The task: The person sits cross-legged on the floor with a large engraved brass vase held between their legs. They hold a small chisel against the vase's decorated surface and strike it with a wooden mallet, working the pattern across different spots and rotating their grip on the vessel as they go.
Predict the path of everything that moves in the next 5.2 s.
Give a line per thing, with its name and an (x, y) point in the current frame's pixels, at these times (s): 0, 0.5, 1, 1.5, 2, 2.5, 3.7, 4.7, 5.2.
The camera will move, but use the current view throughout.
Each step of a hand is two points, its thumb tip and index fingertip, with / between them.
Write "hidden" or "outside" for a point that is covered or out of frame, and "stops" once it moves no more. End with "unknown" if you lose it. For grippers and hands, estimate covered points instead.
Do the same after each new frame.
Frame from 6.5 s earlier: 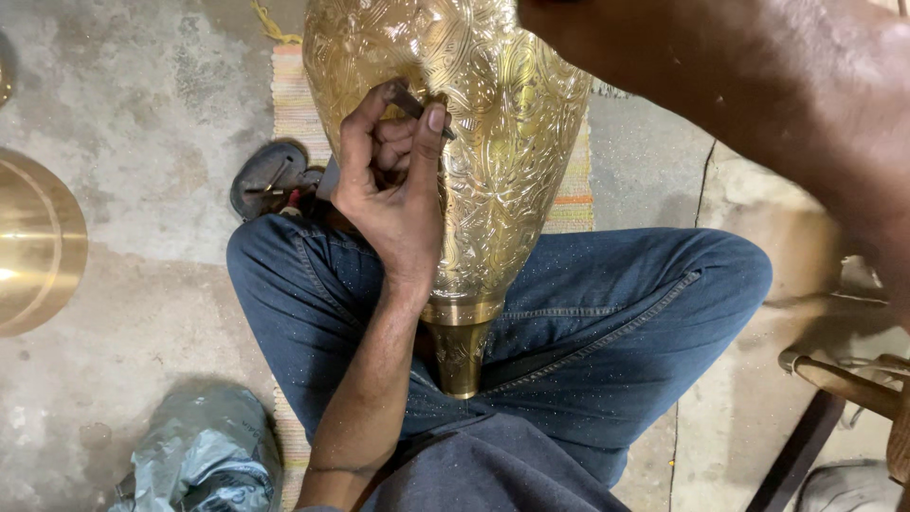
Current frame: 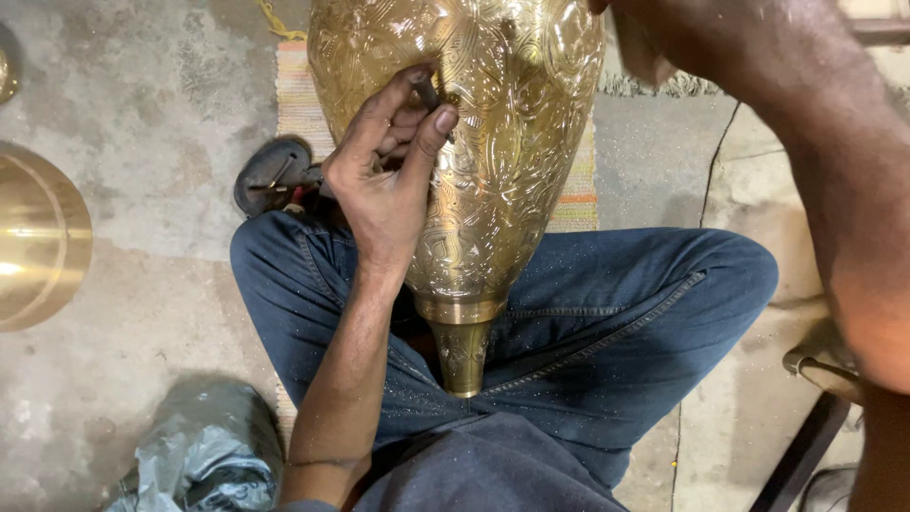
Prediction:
small metal chisel: (431, 100) (434, 100) (434, 100) (432, 107) (436, 101) (445, 105) (444, 113) (305, 94) (238, 85)
wooden mallet stick: hidden hidden (551, 31) (553, 61) (552, 27) (648, 16) (542, 67) (529, 85) (685, 12)
left hand: (444, 121)/(414, 75) (444, 119)/(415, 74) (444, 123)/(419, 83) (440, 127)/(411, 79) (439, 128)/(427, 85) (446, 132)/(433, 80) (443, 130)/(439, 96) (439, 135)/(440, 108) (245, 75)/(249, 60)

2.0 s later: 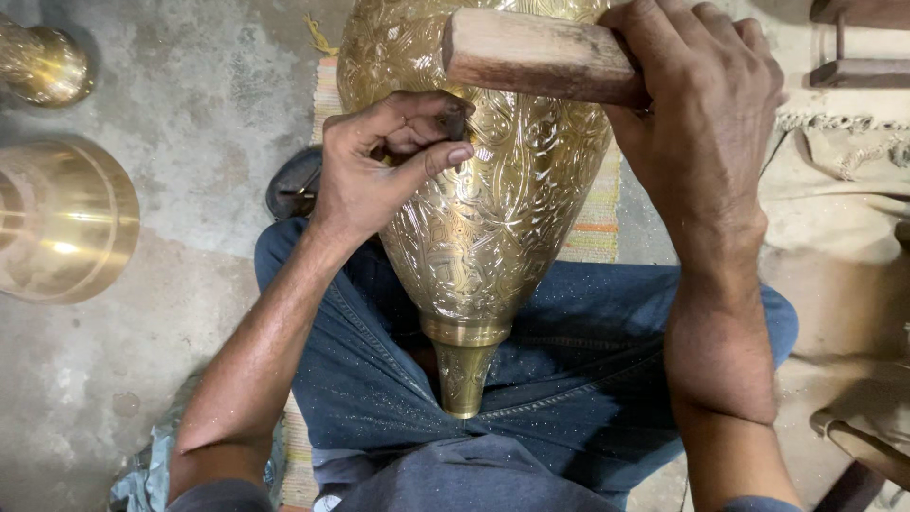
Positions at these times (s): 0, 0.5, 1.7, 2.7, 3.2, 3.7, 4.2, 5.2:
large engraved brass vase: (476, 174) (476, 174) (476, 174) (476, 174) (476, 174) (483, 153) (481, 153) (478, 170)
small metal chisel: (458, 125) (465, 130) (465, 137) (335, 111) (277, 98) (359, 132) (346, 125) (460, 123)
wooden mallet stick: (576, 61) (670, 59) (562, 101) (547, 118) (722, 49) (659, 93) (638, 106) hidden
left hand: (459, 151)/(450, 109) (465, 155)/(455, 106) (463, 154)/(460, 121) (458, 158)/(460, 132) (283, 90)/(289, 76) (371, 117)/(370, 105) (348, 117)/(351, 112) (474, 135)/(445, 120)
right hand: (621, 78)/(622, 45) (638, 62)/(662, 32) (574, 101)/(610, 84) (573, 110)/(597, 81) (670, 39)/(689, 18) (648, 38)/(640, 61) (632, 46)/(617, 63) unknown

